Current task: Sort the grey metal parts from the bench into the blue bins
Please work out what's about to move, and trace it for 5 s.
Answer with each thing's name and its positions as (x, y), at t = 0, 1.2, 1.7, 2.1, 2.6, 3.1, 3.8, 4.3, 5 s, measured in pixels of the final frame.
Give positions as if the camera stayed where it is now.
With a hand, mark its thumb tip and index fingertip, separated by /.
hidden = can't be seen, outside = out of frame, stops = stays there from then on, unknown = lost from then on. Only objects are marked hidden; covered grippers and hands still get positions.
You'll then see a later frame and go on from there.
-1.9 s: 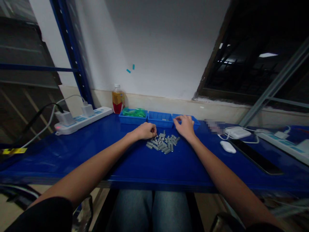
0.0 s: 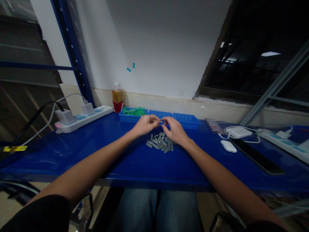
left hand: (159, 123)/(160, 123) (161, 128)/(161, 129) (155, 133)/(159, 133) (155, 130)/(158, 131) (155, 129)/(156, 131) (161, 123)/(160, 125) (160, 122)/(159, 129) (160, 123)/(161, 125) (161, 122)/(160, 127)
right hand: (163, 125)/(161, 122) (168, 121)/(168, 122) (182, 119)/(182, 120) (165, 123)/(167, 128) (162, 127)/(162, 129) (161, 127)/(161, 127) (160, 127)/(160, 127) (164, 122)/(164, 126) (163, 125)/(161, 124)

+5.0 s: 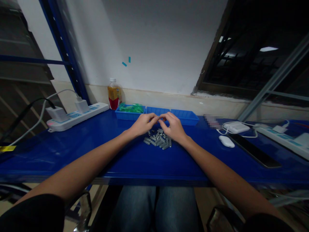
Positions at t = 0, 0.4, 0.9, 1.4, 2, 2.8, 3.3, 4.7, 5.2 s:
small grey metal cylinder: hidden hidden (155, 122) (157, 121) (160, 118) (172, 112) hidden hidden hidden
left hand: (159, 118)/(158, 123) (155, 133)/(155, 131) (153, 124)/(155, 120) (156, 123)/(156, 118) (160, 122)/(159, 118) (160, 126)/(162, 125) (159, 131)/(160, 133) (160, 119)/(159, 122) (159, 117)/(158, 118)
right hand: (160, 121)/(159, 120) (178, 113)/(178, 115) (167, 118)/(167, 116) (161, 123)/(158, 123) (162, 119)/(161, 123) (172, 113)/(171, 116) (179, 114)/(181, 117) (162, 121)/(157, 120) (160, 120)/(159, 122)

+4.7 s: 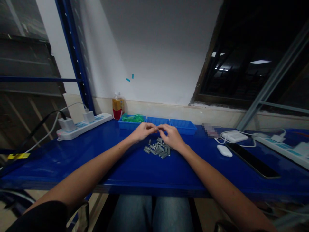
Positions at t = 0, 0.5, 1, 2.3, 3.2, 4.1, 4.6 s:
left hand: (159, 129)/(158, 132) (158, 127)/(157, 128) (158, 131)/(158, 129) (160, 129)/(158, 132) (158, 128)/(157, 131) (158, 128)/(159, 125) (158, 126)/(159, 128)

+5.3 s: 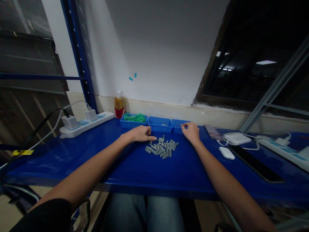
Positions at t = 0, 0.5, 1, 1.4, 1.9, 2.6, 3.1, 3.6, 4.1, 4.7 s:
left hand: (155, 139)/(150, 136) (149, 139)/(148, 138) (158, 131)/(155, 137) (158, 132)/(158, 130) (159, 129)/(158, 129) (158, 129)/(158, 129) (158, 130)/(160, 129) (157, 131)/(158, 131) (159, 132)/(159, 131) (158, 139)/(161, 139)
right hand: (182, 125)/(183, 127) (166, 128)/(166, 130) (159, 135)/(160, 134) (160, 131)/(162, 135) (161, 131)/(159, 131) (161, 131)/(160, 133) (163, 131)/(163, 136) (161, 132)/(160, 132) (161, 130)/(161, 132) (171, 125)/(172, 125)

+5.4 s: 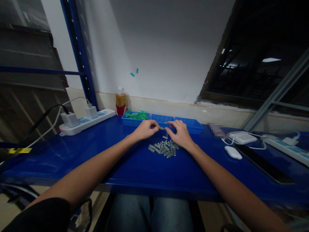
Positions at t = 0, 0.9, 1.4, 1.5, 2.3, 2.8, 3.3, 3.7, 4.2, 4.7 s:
small grey metal cylinder: hidden hidden hidden hidden hidden (163, 137) (162, 129) stops
left hand: (158, 128)/(159, 130) (162, 127)/(161, 130) (161, 127)/(162, 127) (162, 126)/(161, 129) (161, 127)/(160, 130) (162, 137)/(161, 136) (159, 130)/(159, 130) stops
right hand: (166, 128)/(166, 124) (164, 130)/(163, 128) (163, 130)/(163, 127) (163, 130)/(163, 127) (166, 127)/(165, 127) (175, 122)/(175, 123) (163, 131)/(164, 127) (163, 131)/(163, 129) (163, 129)/(162, 133) (163, 129)/(163, 130)

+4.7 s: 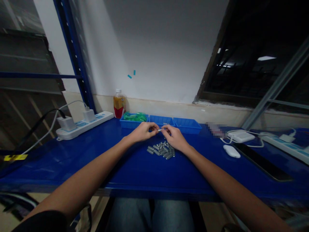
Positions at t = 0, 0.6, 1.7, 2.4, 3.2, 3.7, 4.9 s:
small grey metal cylinder: hidden hidden hidden (153, 148) (155, 137) (160, 130) (161, 129)
left hand: (158, 132)/(159, 132) (157, 134)/(159, 135) (161, 132)/(162, 130) (151, 154)/(153, 147) (152, 138)/(154, 136) (157, 133)/(161, 132) (158, 130)/(161, 128)
right hand: (162, 131)/(162, 132) (162, 132)/(162, 135) (164, 130)/(163, 132) (173, 123)/(174, 125) (162, 134)/(161, 130) (163, 130)/(164, 136) (164, 131)/(161, 131)

